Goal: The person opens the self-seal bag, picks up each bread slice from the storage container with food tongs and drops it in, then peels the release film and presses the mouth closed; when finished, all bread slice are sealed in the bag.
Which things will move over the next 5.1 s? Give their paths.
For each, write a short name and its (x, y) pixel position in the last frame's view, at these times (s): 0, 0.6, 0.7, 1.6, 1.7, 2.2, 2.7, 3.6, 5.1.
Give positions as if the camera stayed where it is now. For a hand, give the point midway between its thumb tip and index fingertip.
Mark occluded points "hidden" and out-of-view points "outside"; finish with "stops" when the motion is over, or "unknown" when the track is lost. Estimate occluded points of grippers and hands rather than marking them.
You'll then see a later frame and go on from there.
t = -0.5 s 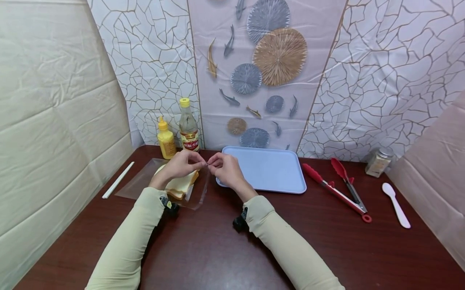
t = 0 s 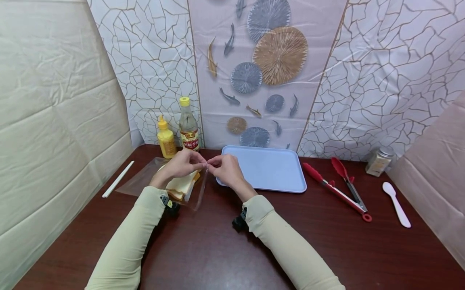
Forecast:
thin clear release film strip: hidden hidden hidden (202, 187) (202, 187) (206, 180) (218, 184) (219, 184) (252, 197)
right hand: (212, 164) (215, 168) (215, 168) (215, 164) (216, 164) (222, 167) (240, 179) (230, 174) (284, 194)

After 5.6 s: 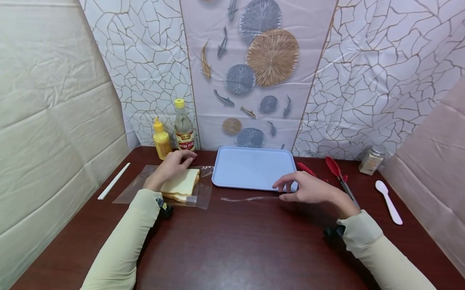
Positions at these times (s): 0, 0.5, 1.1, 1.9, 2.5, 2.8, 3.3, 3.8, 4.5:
clear self-seal bag with bread slices: (173, 185) (173, 184) (176, 178) (178, 171) (181, 165) (190, 159) (213, 148) (245, 157) (252, 163)
left hand: (200, 158) (201, 167) (197, 155) (190, 143) (185, 133) (184, 126) (192, 117) (216, 124) (223, 130)
right hand: (281, 193) (271, 189) (269, 181) (208, 188) (210, 162) (220, 148) (255, 128) (287, 126) (297, 128)

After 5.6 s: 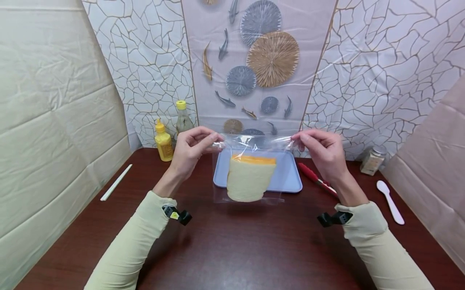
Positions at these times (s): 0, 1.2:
clear self-seal bag with bread slices: (251, 170) (181, 174)
left hand: (222, 138) (156, 136)
right hand: (301, 138) (225, 142)

